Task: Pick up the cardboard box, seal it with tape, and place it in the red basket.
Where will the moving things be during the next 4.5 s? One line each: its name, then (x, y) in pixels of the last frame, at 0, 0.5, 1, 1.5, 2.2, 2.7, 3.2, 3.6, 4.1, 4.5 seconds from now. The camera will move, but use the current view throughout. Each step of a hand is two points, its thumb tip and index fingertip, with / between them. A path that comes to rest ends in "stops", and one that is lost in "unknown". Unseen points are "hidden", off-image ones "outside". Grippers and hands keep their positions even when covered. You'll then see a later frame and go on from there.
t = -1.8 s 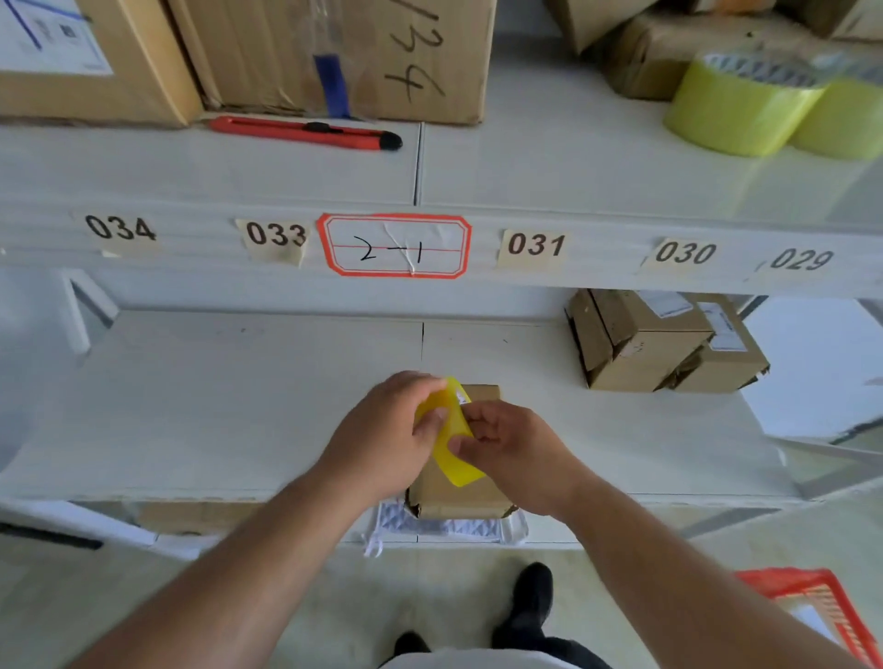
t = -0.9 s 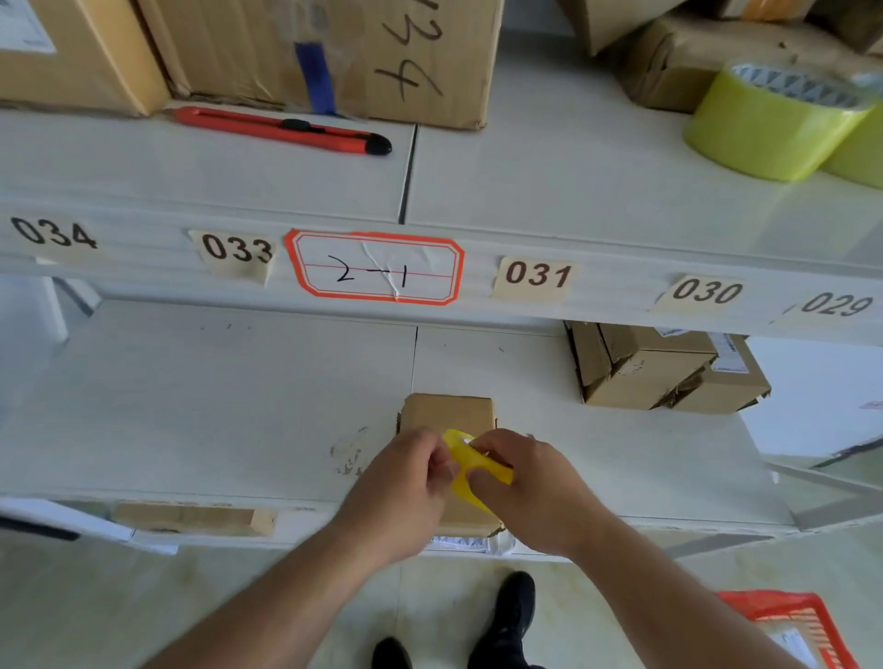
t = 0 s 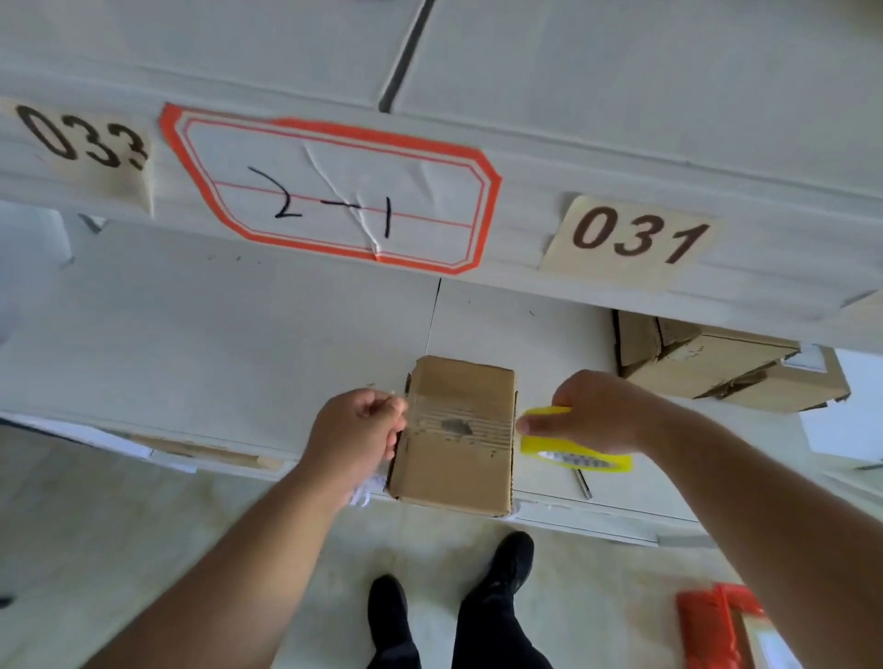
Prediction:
yellow tape roll: (574, 440) (581, 450) (580, 446) (575, 447) (571, 455) (561, 455) (509, 428) (464, 416) (422, 402) (414, 401)
small cardboard box with torn patch: (455, 435) (455, 435) (455, 435) (455, 435) (469, 439) (463, 435) (424, 426) (415, 423) (401, 423) (406, 423)
left hand: (392, 403)/(401, 415) (396, 406)/(403, 413) (385, 407)/(392, 415) (392, 410)/(400, 419) (399, 430)/(392, 418) (438, 445)/(432, 433) (381, 429)/(389, 447) (357, 412)/(364, 406) (412, 467)/(354, 391) (440, 462)/(361, 383)
right hand: (520, 421)/(581, 432) (528, 409)/(573, 432) (522, 409)/(557, 420) (514, 418)/(561, 433) (509, 428)/(562, 443) (504, 419)/(553, 442) (449, 393)/(492, 400) (417, 380)/(439, 389) (389, 361)/(422, 378) (381, 350)/(418, 385)

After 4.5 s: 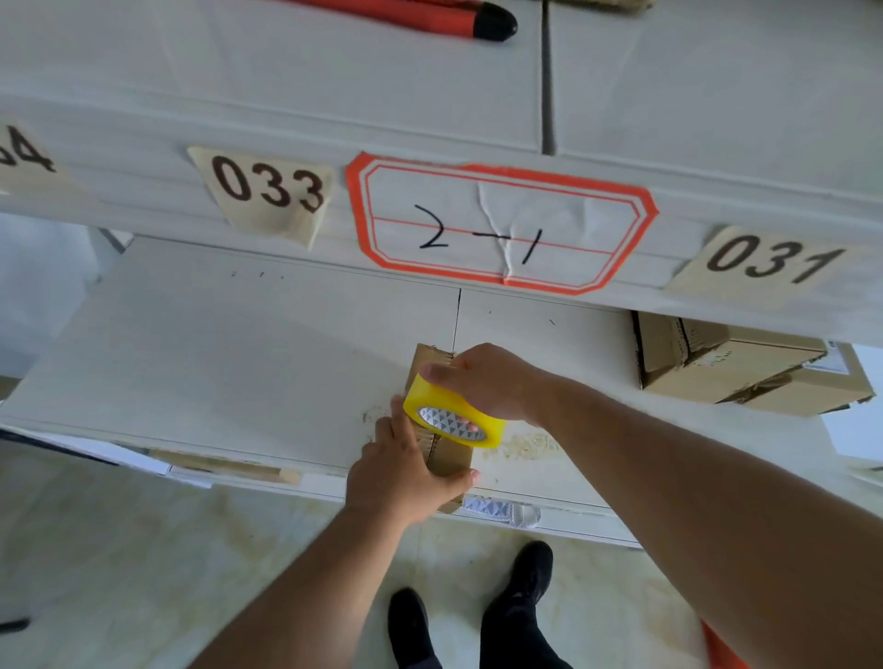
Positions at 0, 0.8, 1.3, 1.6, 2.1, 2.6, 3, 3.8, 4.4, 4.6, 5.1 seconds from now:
yellow tape roll: (454, 411) (544, 438) (536, 446) (534, 450) (462, 408) (598, 449) (585, 463) (586, 431) (548, 431) (623, 470) (624, 490)
small cardboard box with torn patch: (439, 433) (452, 418) (453, 417) (458, 412) (467, 441) (468, 435) (469, 435) (502, 442) (512, 447) (518, 436) (519, 438)
left hand: (478, 472)/(395, 394) (479, 468)/(411, 380) (484, 466)/(416, 381) (485, 454)/(447, 380) (436, 439)/(438, 423) (435, 436)/(447, 406) (438, 434)/(441, 403) (492, 473)/(481, 449) (551, 492)/(479, 402) stops
right hand: (422, 361)/(456, 395) (488, 405)/(524, 412) (486, 414)/(517, 419) (485, 419)/(525, 441) (431, 375)/(476, 398) (540, 422)/(565, 409) (536, 434)/(566, 437) (536, 396)/(577, 416) (509, 384)/(542, 406) (566, 429)/(607, 447) (569, 455)/(599, 460)

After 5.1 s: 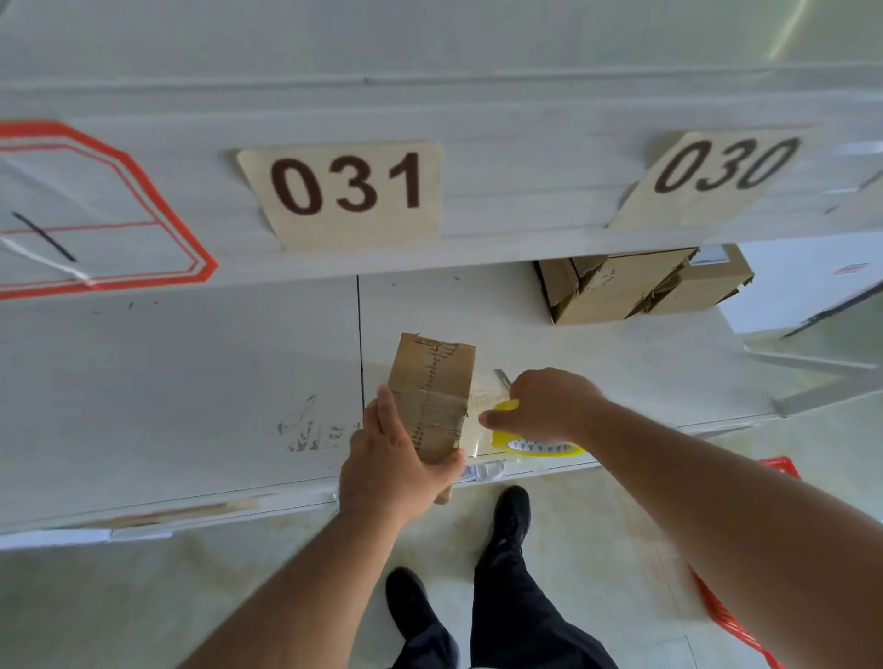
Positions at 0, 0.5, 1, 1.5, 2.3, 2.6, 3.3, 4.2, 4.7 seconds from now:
yellow tape roll: (538, 430) (519, 419) (419, 385) (448, 407) (406, 397) (397, 391) (311, 384) (333, 383) (295, 408)
small cardboard box with torn patch: (428, 408) (428, 403) (429, 449) (436, 460) (423, 416) (404, 407) (427, 399) stops
left hand: (464, 450)/(381, 379) (444, 443)/(371, 391) (408, 432)/(371, 359) (421, 429)/(391, 385) (390, 413)/(382, 394) (388, 412)/(374, 371) (304, 384)/(330, 387) (320, 385)/(332, 386) (310, 414)/(319, 419)
right hand: (478, 412)/(514, 407) (460, 389)/(509, 400) (363, 356)/(389, 340) (421, 380)/(438, 376) (447, 440)/(443, 420) (456, 428)/(444, 398) (507, 397)/(511, 363) (514, 388)/(521, 411) (528, 399)/(532, 405)

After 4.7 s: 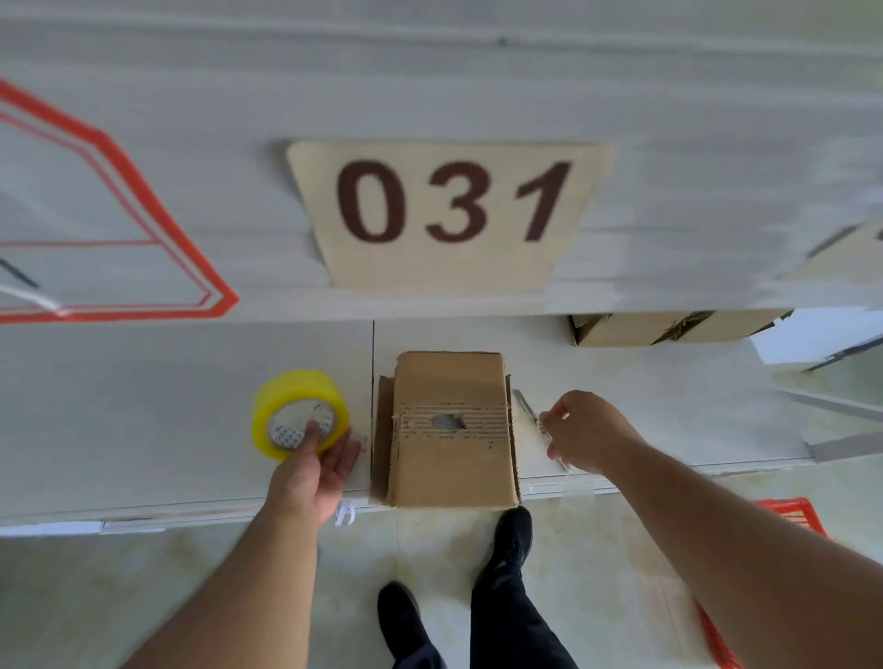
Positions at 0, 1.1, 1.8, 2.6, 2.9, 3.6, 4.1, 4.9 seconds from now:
small cardboard box with torn patch: (448, 429) (448, 429) (432, 440) (436, 439) (435, 450) (418, 447) (415, 451) (427, 453)
left hand: (316, 424)/(325, 429) (523, 492)/(507, 435) (486, 415)/(493, 447) (540, 379)/(531, 407) (450, 352)/(463, 350) (423, 393)/(417, 367) (368, 434)/(365, 447) (385, 438)/(380, 442)
right hand: (549, 426)/(552, 433) (568, 428)/(567, 429) (543, 370)/(530, 370) (478, 477)/(474, 475) (472, 465)/(474, 462) (465, 456)/(467, 441) (473, 460)/(463, 443) (425, 445)/(499, 416)

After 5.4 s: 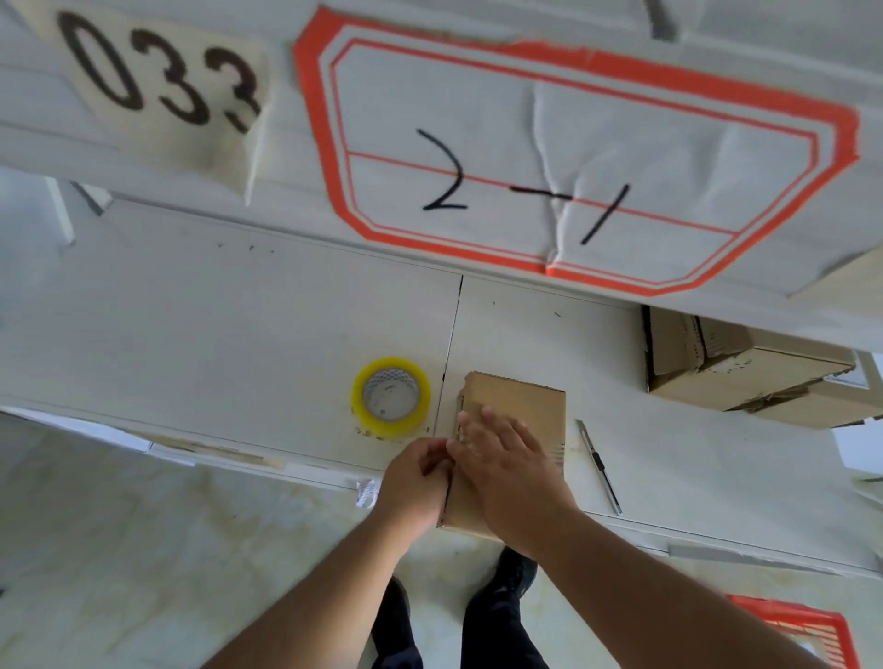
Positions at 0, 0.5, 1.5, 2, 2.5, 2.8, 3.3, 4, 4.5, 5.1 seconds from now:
yellow tape roll: (390, 395) (388, 399) (429, 398) (430, 401) (433, 373) (509, 398) (553, 400) (466, 340) (575, 436) (577, 446)
small cardboard box with torn patch: (505, 455) (497, 455) (497, 455) (497, 455) (502, 466) (500, 463) (521, 453) (520, 446) (524, 445) (525, 439)
left hand: (446, 464)/(457, 448) (373, 400)/(346, 410) (433, 389)/(450, 403) (506, 511)/(497, 498) (517, 503)/(477, 446) (514, 500)/(478, 444) (501, 456)/(462, 404) (504, 451)/(465, 411) (500, 445)/(473, 400) (505, 433)/(480, 385)
right hand: (479, 485)/(459, 447) (466, 478)/(460, 441) (426, 442)/(447, 420) (431, 436)/(443, 417) (455, 407)/(457, 374) (496, 403)/(520, 376) (566, 422)/(555, 371) (444, 327)/(452, 326) (587, 478)/(585, 435) (574, 459)/(588, 424)

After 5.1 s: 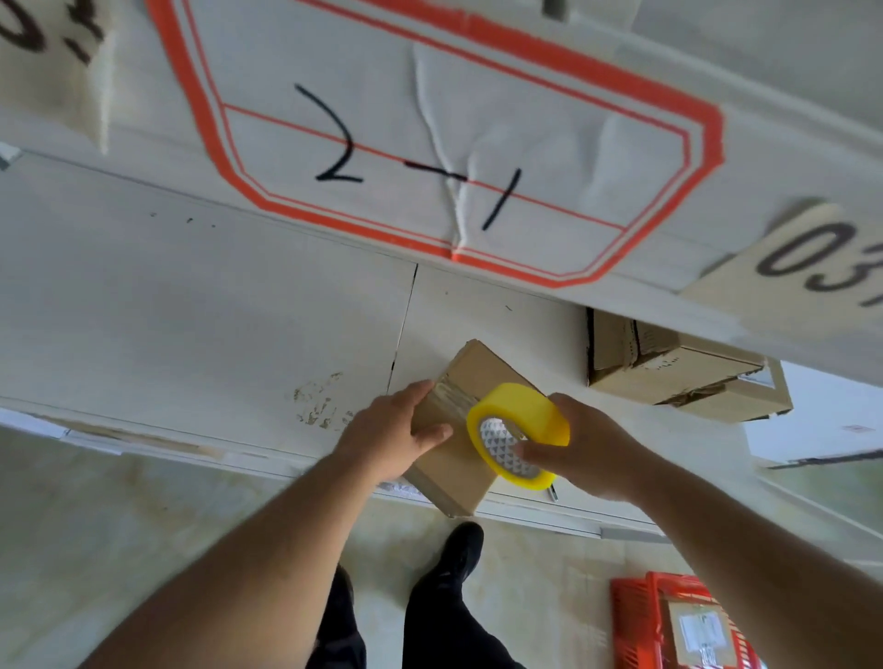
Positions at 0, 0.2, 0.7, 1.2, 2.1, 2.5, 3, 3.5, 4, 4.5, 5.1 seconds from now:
yellow tape roll: (517, 436) (516, 443) (496, 391) (551, 451) (517, 481) (502, 499) (509, 496) (485, 460) (502, 496) (492, 512) (509, 508)
small cardboard box with torn patch: (469, 429) (468, 436) (496, 457) (419, 381) (423, 380) (429, 383) (424, 379) (423, 369) (422, 370) (415, 378) (406, 373)
left hand: (451, 423)/(429, 375) (448, 439)/(423, 395) (468, 457)/(437, 449) (388, 445)/(365, 366) (409, 389)/(427, 392) (417, 364)/(433, 363) (424, 366)/(422, 365) (421, 341)/(428, 345) (418, 352)/(424, 351) (411, 345)/(403, 355) (398, 427)/(389, 368)
right hand: (513, 448)/(529, 415) (514, 457)/(527, 428) (500, 404)/(498, 377) (537, 481)/(563, 449) (519, 500)/(516, 484) (502, 520)/(502, 491) (482, 537)/(518, 526) (470, 497)/(496, 477) (489, 532)/(522, 538) (467, 551)/(496, 541) (482, 542)/(515, 541)

